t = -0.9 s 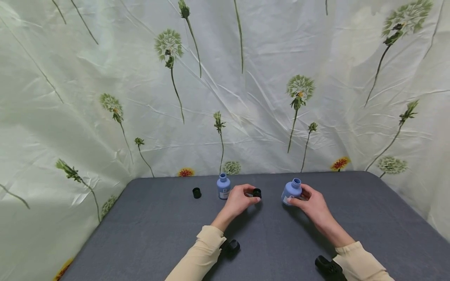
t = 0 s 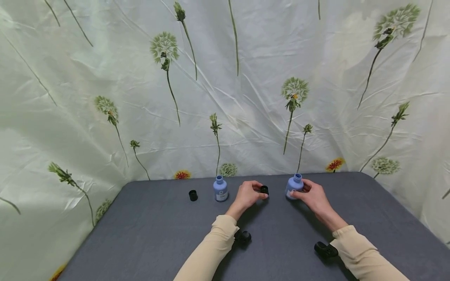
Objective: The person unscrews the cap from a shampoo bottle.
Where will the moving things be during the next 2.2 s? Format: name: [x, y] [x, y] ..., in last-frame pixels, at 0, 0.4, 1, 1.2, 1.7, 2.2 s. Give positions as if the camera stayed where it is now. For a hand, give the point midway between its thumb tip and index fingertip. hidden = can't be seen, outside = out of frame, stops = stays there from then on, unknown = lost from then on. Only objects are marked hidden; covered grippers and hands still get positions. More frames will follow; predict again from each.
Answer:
black bottle cap: [264, 190] [268, 189] [274, 190] stops

